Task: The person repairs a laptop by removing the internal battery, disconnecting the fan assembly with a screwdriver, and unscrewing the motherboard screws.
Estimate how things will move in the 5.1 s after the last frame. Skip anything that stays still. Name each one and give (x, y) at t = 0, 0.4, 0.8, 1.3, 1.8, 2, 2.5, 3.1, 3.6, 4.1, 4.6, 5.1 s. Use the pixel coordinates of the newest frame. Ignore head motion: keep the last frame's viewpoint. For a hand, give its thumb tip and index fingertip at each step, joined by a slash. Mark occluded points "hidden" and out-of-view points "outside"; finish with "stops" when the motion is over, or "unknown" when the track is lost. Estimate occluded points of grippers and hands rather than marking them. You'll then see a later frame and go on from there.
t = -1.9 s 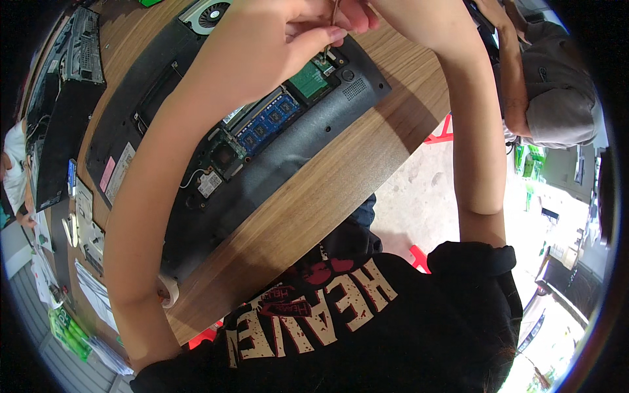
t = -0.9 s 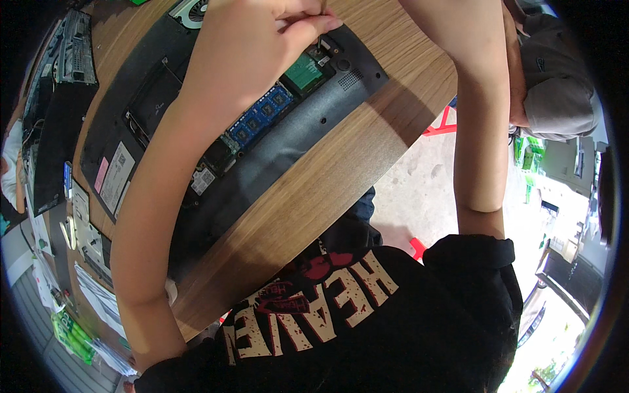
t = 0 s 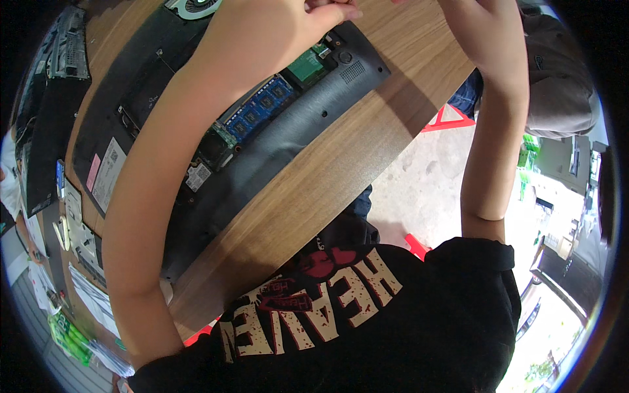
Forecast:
red and yellow screwdriver: hidden hidden hidden hidden hidden (345, 10) outside (378, 0) (280, 121) (261, 68) (269, 51) (420, 41)
left hand: (350, 13)/(332, 9) (357, 20)/(337, 17) (342, 15)/(335, 12) (343, 17)/(337, 12) (346, 16)/(334, 8) (313, 23)/(310, 9) (130, 188)/(133, 168) (132, 236)/(132, 219) (129, 265)/(128, 250) (116, 269)/(116, 252) stops

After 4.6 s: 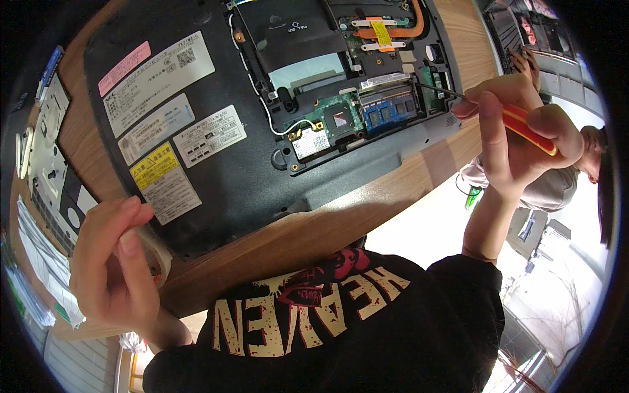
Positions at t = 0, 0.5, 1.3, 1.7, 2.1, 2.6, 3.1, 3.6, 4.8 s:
red and yellow screwdriver: (482, 106) (490, 119) (461, 108) (478, 118) (479, 117) (488, 140) (373, 224) (358, 218) (430, 138)
left hand: (121, 232)/(122, 203) (119, 234)/(119, 208) (339, 148)/(370, 129) (399, 113)/(410, 108) (397, 109)/(415, 104) (389, 100)/(410, 100) (399, 89)/(415, 92) (402, 89)/(415, 91) (326, 193)/(335, 150)
right hand: (485, 97)/(523, 92) (513, 118)/(531, 119) (479, 95)/(483, 92) (499, 116)/(504, 116) (501, 120)/(504, 120) (478, 134)/(471, 139) (373, 209)/(388, 210) (344, 230)/(370, 213) (407, 151)/(433, 124)

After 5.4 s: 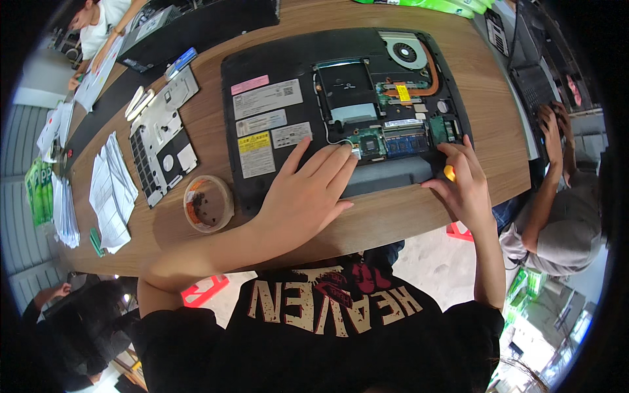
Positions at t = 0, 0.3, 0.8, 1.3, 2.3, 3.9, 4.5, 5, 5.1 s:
black laptop with open underside: (349, 106) (354, 114) (363, 126) (356, 125) (357, 125) (379, 115) stops
red and yellow screwdriver: (450, 173) (450, 192) (511, 176) (439, 45) (351, 34) hidden (202, 88) (208, 80) (204, 82)
left hand: (345, 207)/(356, 157) (321, 177)/(330, 139) (278, 65)/(283, 46) (303, 75)/(301, 57) (309, 67)/(307, 59) (257, 75)/(253, 56) (256, 77)/(261, 67) (261, 77)/(268, 72) (263, 77)/(272, 70)
right hand: (426, 185)/(446, 161) (429, 195)/(450, 180) (541, 163)/(518, 150) (466, 14)/(446, 29) (351, 72)/(343, 46) outside (144, 60)/(184, 72) (159, 72)/(190, 80) (158, 76)/(189, 83)

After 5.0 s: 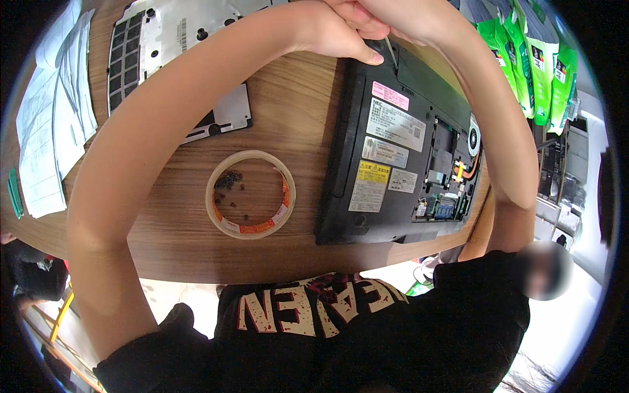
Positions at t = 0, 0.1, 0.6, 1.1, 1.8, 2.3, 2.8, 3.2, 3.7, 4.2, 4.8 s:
black laptop with open underside: (430, 160) (431, 160) (433, 159) (402, 158) (402, 180) (439, 258) (419, 200) (398, 174) (399, 167) (419, 152) (402, 155)
red and yellow screwdriver: (388, 44) (386, 43) (434, 80) (453, 98) (492, 140) (569, 203) (553, 211) (520, 213) (505, 221) (453, 325) (468, 294)
left hand: (374, 62)/(368, 54) (373, 62)/(370, 53) (381, 66)/(371, 42) (363, 91)/(345, 30) (397, 133)/(390, 46) (396, 246)/(453, 119) (349, 171)/(361, 55) (339, 99)/(343, 41) (330, 89)/(360, 35) (445, 92)/(468, 116) (441, 96)/(453, 129)
right hand: outside/(352, 12) outside/(350, 14) outside (440, 123)/(441, 85) (480, 155)/(484, 113) (537, 209)/(559, 180) (532, 198)/(544, 193) (504, 200)/(512, 194) (503, 197)/(498, 204) (467, 314)/(451, 303) (480, 278)/(463, 277)

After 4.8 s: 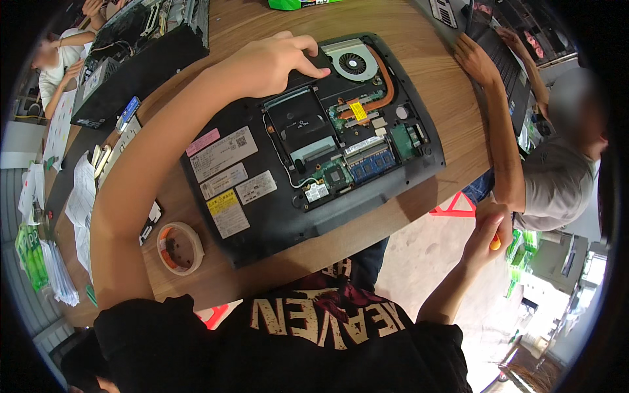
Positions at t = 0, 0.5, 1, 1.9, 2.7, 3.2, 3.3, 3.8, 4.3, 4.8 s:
red and yellow screwdriver: (494, 243) (468, 214) (442, 201) (445, 199) (445, 202) (446, 201) (446, 202) (443, 204) (441, 211) (442, 209)
left hand: (273, 69)/(323, 75) (206, 95)/(228, 71) (199, 129)/(220, 90) (202, 121)/(227, 76) (199, 116)/(212, 82) (194, 107)/(203, 83) (193, 109)/(201, 86) (297, 69)/(311, 36) (312, 76)/(315, 40) (315, 67)/(315, 40)
right hand: (499, 211)/(480, 220) (460, 182)/(454, 196) (439, 171)/(438, 187) (444, 171)/(439, 184) (447, 173)/(441, 186) (448, 173)/(441, 187) (448, 175)/(441, 188) (446, 176)/(438, 189) (447, 182)/(436, 196) (446, 179)/(435, 190)

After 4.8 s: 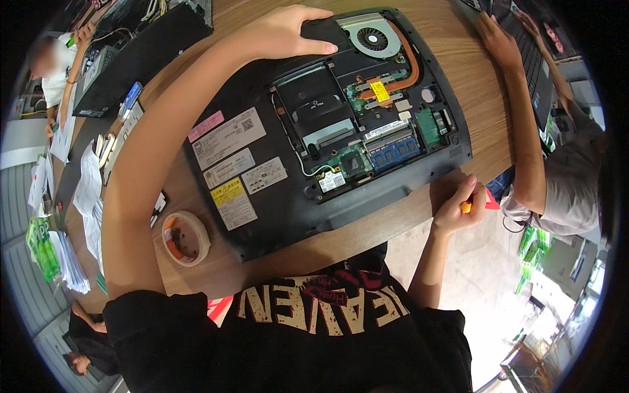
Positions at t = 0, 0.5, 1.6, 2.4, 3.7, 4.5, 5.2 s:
metal drive caddy with black film: (312, 97) (312, 97) (291, 60) (223, 65) hidden hidden hidden
left hand: (333, 44)/(332, 16) (335, 45)/(330, 10) (303, 38)/(304, 36) (196, 39)/(223, 38) (285, 154)/(295, 132) (339, 149)/(329, 132) (341, 145)/(333, 133)

